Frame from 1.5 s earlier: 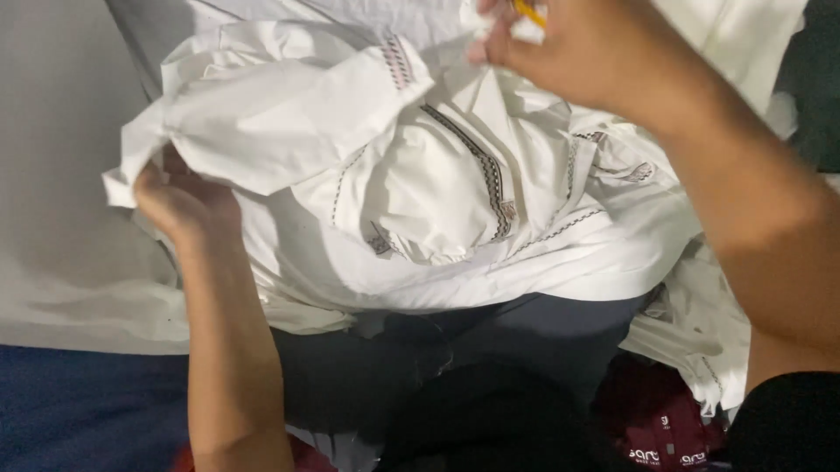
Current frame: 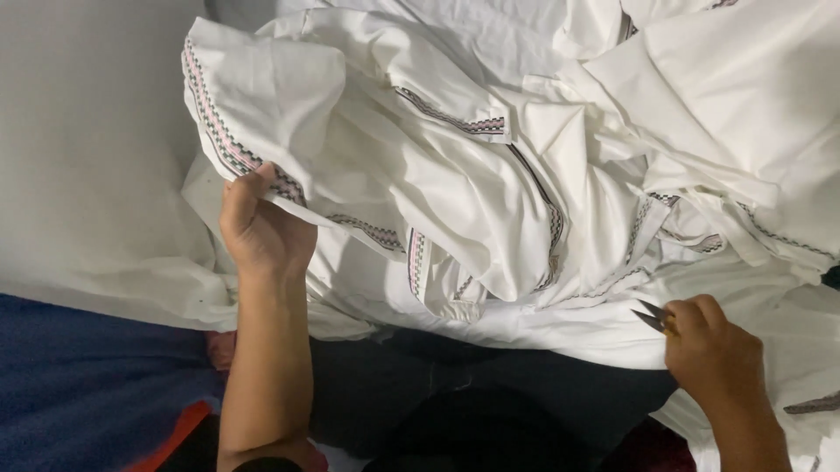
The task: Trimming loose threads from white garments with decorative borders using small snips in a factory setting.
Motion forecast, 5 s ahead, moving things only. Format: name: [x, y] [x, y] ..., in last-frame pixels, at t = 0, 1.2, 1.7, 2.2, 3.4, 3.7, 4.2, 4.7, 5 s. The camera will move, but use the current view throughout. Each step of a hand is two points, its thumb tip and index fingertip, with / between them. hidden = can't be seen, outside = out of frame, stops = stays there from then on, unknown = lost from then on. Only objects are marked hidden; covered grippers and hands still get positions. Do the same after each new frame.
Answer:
white garment with patterned trim: [387, 170] [351, 127] [373, 126] [392, 115] [391, 133] [380, 140] [371, 125] [376, 112] [374, 109]
yellow-handled thread snips: [661, 321] [537, 102] [512, 139] [544, 129] [557, 165] [515, 184] [588, 124] [517, 198] [522, 180]
right hand: [687, 327]/[675, 314] [502, 117]/[515, 87] [519, 147]/[499, 113] [532, 139]/[529, 119] [524, 188]/[521, 170] [494, 200]/[507, 202] [563, 119]/[564, 126] [478, 193]/[494, 166] [490, 189]/[490, 183]

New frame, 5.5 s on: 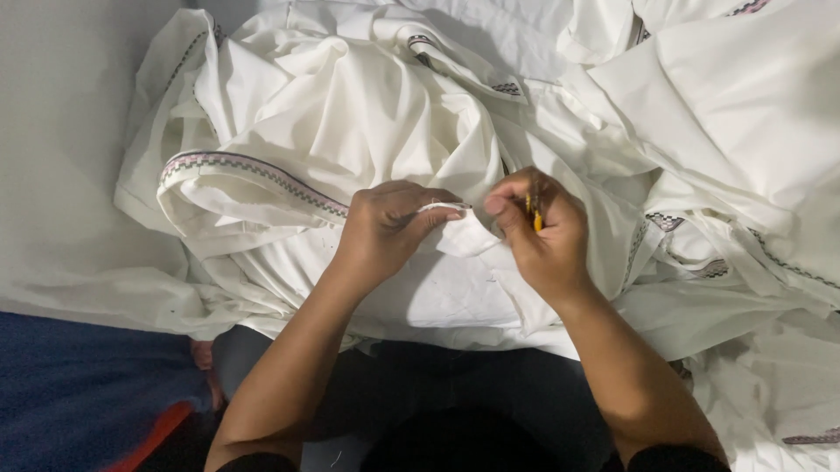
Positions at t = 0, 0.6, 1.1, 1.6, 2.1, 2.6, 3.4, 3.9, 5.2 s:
yellow-handled thread snips: [534, 210] [477, 239] [510, 194] [478, 213] [472, 214] [489, 201] [487, 203] [473, 204] [468, 197]
left hand: [463, 212]/[459, 204] [451, 209]/[458, 194] [449, 214]/[451, 173] [445, 209]/[443, 169] [447, 207]/[445, 174] [442, 196]/[436, 169] [431, 191]/[428, 177] [428, 191]/[423, 166] [438, 185]/[436, 179]
right hand: [487, 198]/[487, 199] [452, 229]/[458, 215] [507, 205]/[495, 191] [488, 223]/[478, 203] [478, 224]/[473, 206] [488, 205]/[486, 187] [495, 214]/[483, 210] [462, 218]/[481, 198] [463, 209]/[475, 194]

